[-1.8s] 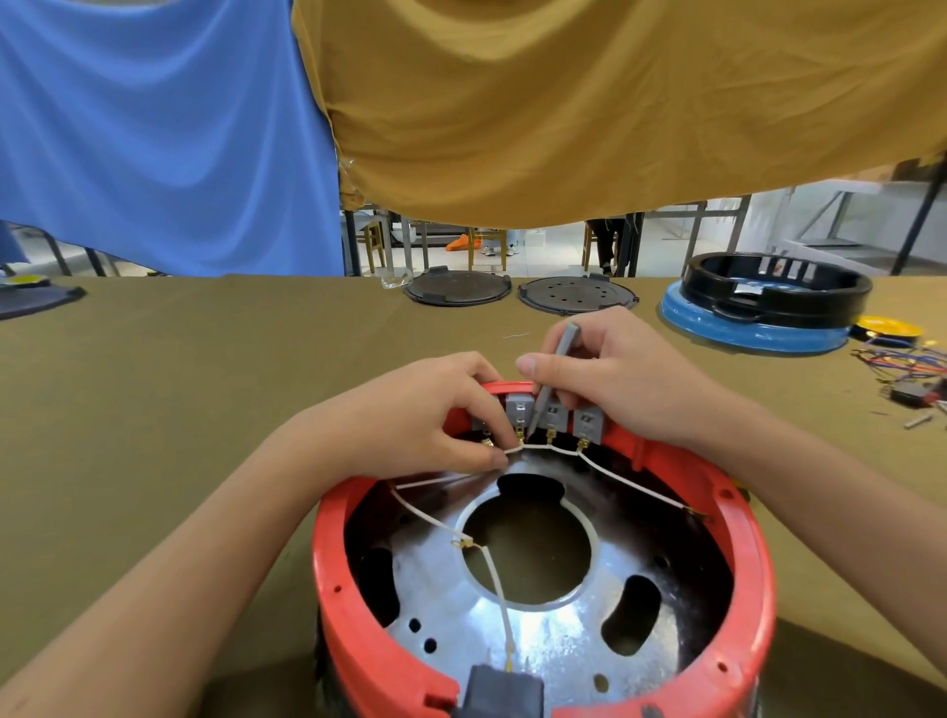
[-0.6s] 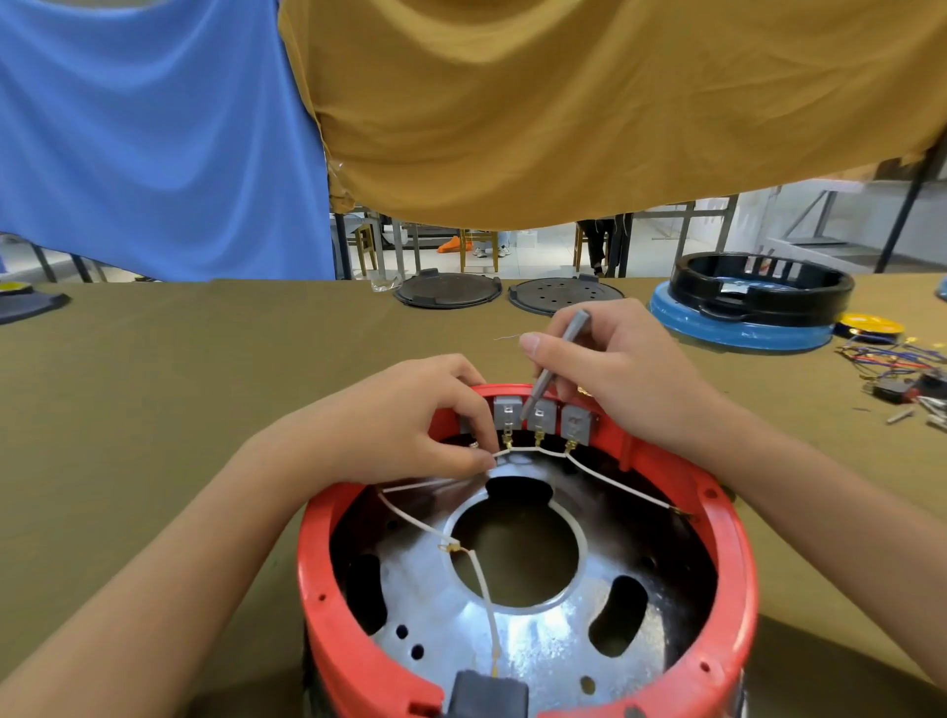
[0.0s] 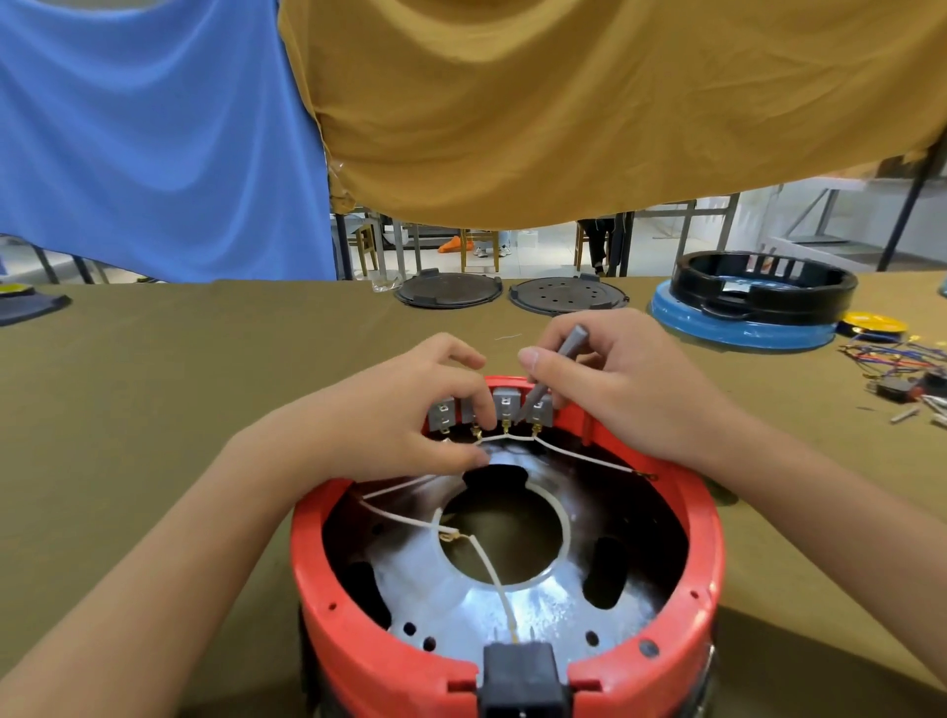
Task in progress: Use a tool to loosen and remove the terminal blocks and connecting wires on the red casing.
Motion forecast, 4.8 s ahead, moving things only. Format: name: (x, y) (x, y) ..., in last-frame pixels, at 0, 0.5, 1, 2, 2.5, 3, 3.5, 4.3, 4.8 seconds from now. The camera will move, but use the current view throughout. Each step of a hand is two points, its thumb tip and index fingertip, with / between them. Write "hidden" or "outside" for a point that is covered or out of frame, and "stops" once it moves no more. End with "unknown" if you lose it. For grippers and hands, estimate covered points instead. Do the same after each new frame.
grey metal hand tool: (553, 370) (542, 385) (529, 375) (526, 364) (531, 369) (534, 367) (531, 368) (531, 368) (525, 374)
round red casing: (506, 555) (513, 572) stops
left hand: (492, 459)/(496, 437) (487, 460)/(491, 454) stops
right hand: (521, 347)/(538, 382) (509, 369)/(521, 395) (493, 360)/(515, 390) (490, 341)/(513, 376) (497, 346)/(518, 379) (501, 337)/(523, 374) (499, 339)/(518, 376) stops

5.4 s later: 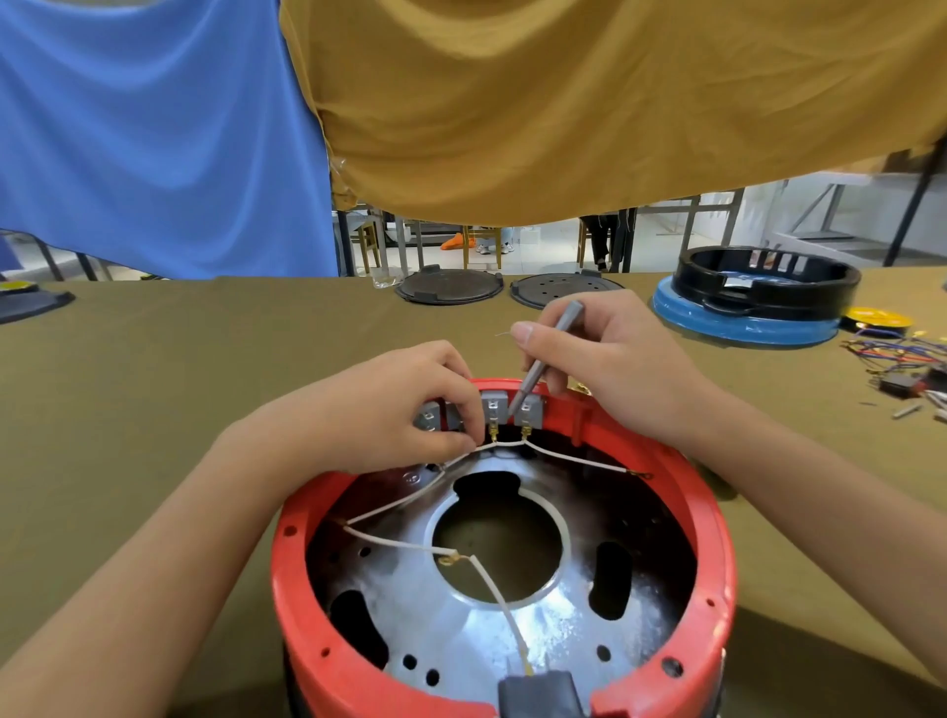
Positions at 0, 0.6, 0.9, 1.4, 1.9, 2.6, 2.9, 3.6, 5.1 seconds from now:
grey metal hand tool: (543, 358) (538, 373) (535, 380) (529, 378) (527, 373) (533, 366) stops
left hand: (480, 449)/(491, 449) (476, 437)/(460, 432) (490, 457)/(497, 442) (487, 453)/(498, 448) stops
right hand: (513, 320)/(526, 364) (505, 350)/(521, 382) (500, 364)/(509, 388) (487, 370)/(506, 394) (490, 355)/(512, 386) (499, 341)/(521, 378) (495, 343)/(518, 381) (504, 354)/(524, 389) (501, 339)/(527, 384)

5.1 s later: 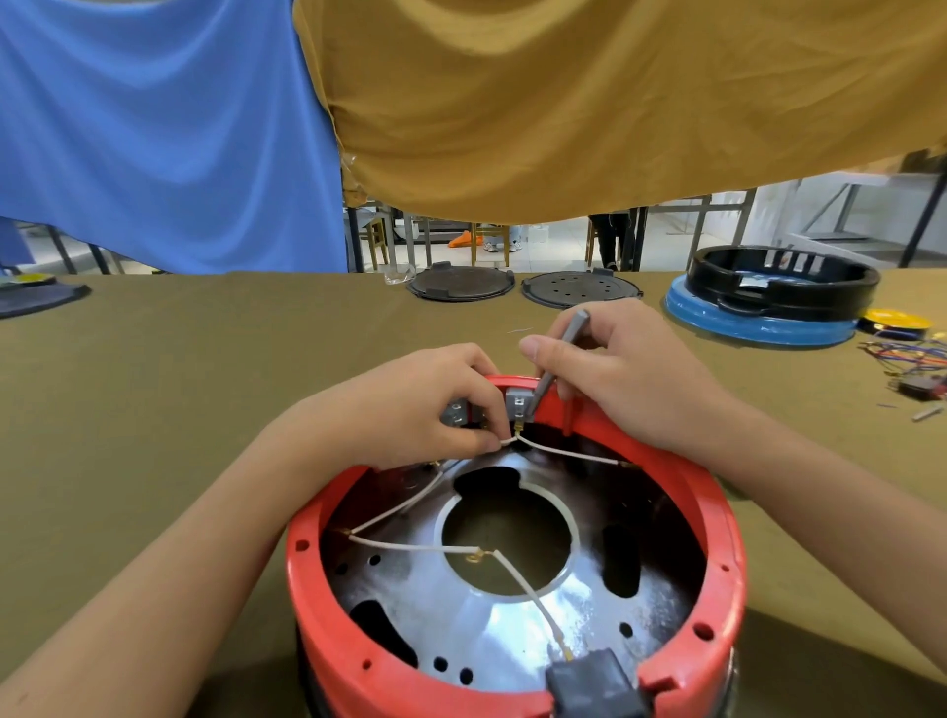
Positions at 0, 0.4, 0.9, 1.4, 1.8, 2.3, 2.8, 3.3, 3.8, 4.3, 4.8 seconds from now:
right hand: (521, 336)/(545, 381) (517, 349)/(541, 383) (524, 328)/(543, 373) (518, 348)/(537, 384) (532, 342)/(552, 383) (519, 364)/(533, 389) (526, 334)/(544, 377) (513, 340)/(536, 383) (514, 348)/(539, 384) (513, 346)/(539, 383) (528, 330)/(547, 377)

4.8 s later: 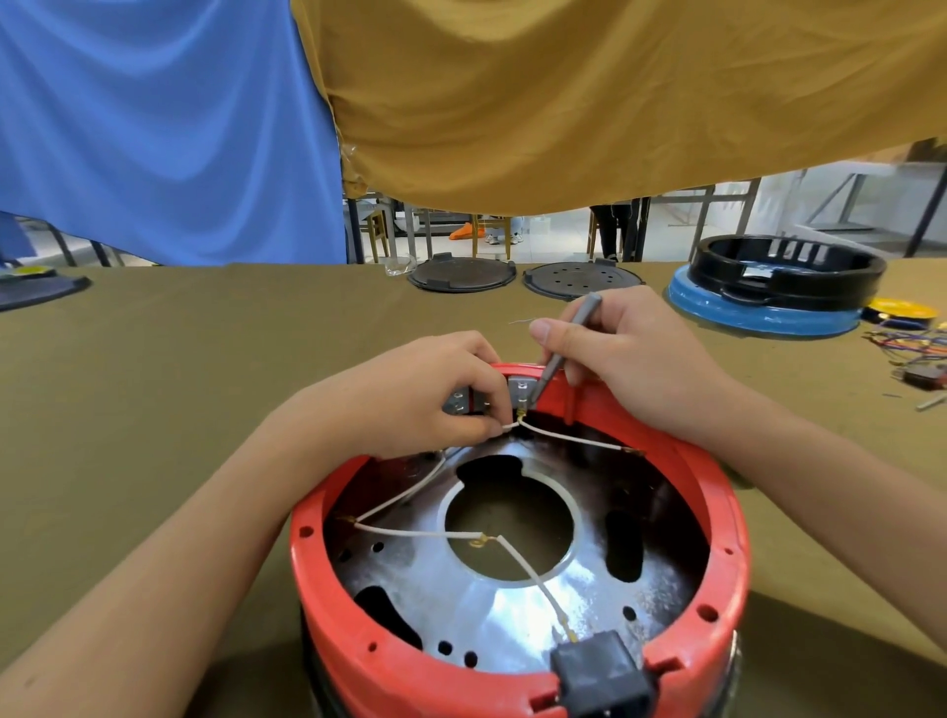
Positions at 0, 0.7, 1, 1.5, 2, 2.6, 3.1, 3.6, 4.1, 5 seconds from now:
grey metal hand tool: (561, 351) (564, 352) (557, 358) (561, 354) (558, 358) (560, 353) (553, 363) (553, 350) (542, 365) (560, 349)
right hand: (529, 317)/(549, 364) (531, 320)/(545, 370) (520, 336)/(540, 370) (529, 322)/(545, 368) (526, 325)/(543, 371) (525, 322)/(544, 366) (514, 351)/(535, 374) (518, 317)/(539, 362) (506, 360)/(526, 382) (532, 314)/(539, 357)

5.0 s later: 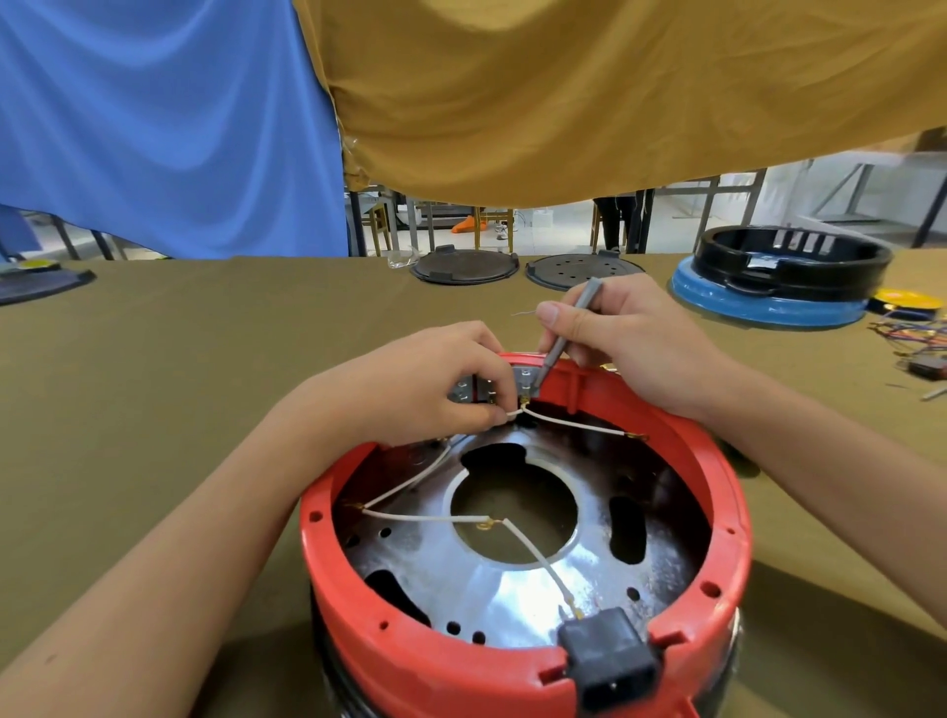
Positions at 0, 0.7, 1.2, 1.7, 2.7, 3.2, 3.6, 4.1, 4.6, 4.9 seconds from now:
right hand: (535, 304)/(542, 347) (534, 312)/(546, 345) (527, 324)/(544, 349) (532, 326)/(547, 348) (529, 356)/(536, 363) (525, 324)/(538, 345) (534, 314)/(543, 345) (543, 358)/(543, 362) (534, 316)/(544, 341) (535, 308)/(542, 343)

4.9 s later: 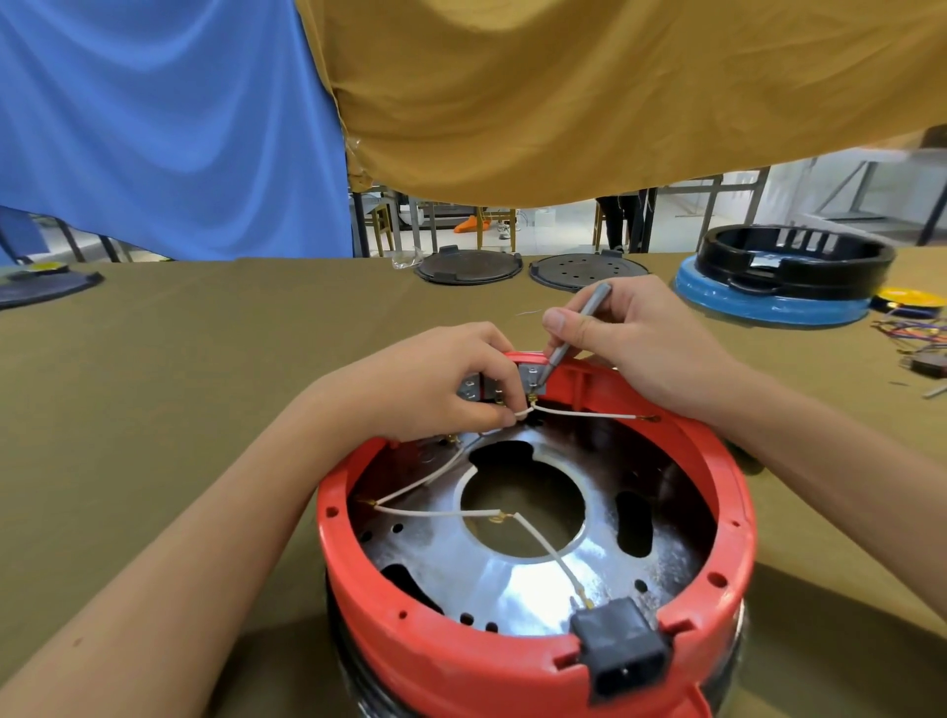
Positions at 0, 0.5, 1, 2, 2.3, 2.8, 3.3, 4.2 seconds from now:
round red casing: (536, 530) (541, 531) (543, 530) (524, 533) (525, 533) (520, 538) (518, 544) (544, 534)
white wire with brass terminals: (460, 452) (459, 451) (460, 450) (455, 456) (467, 459) (461, 468) (464, 486) (465, 459)
left hand: (519, 421)/(532, 420) (516, 419)/(524, 419) (517, 420)/(525, 417) (514, 429)/(514, 413) (505, 430)/(521, 423) (526, 420)/(531, 431) (535, 420)/(546, 432) (531, 429)/(533, 392)
right hand: (540, 308)/(547, 343) (530, 326)/(539, 355) (525, 310)/(535, 349) (553, 284)/(551, 343) (548, 291)/(556, 342) (524, 328)/(548, 357) (520, 324)/(540, 357) (558, 358)/(555, 361)

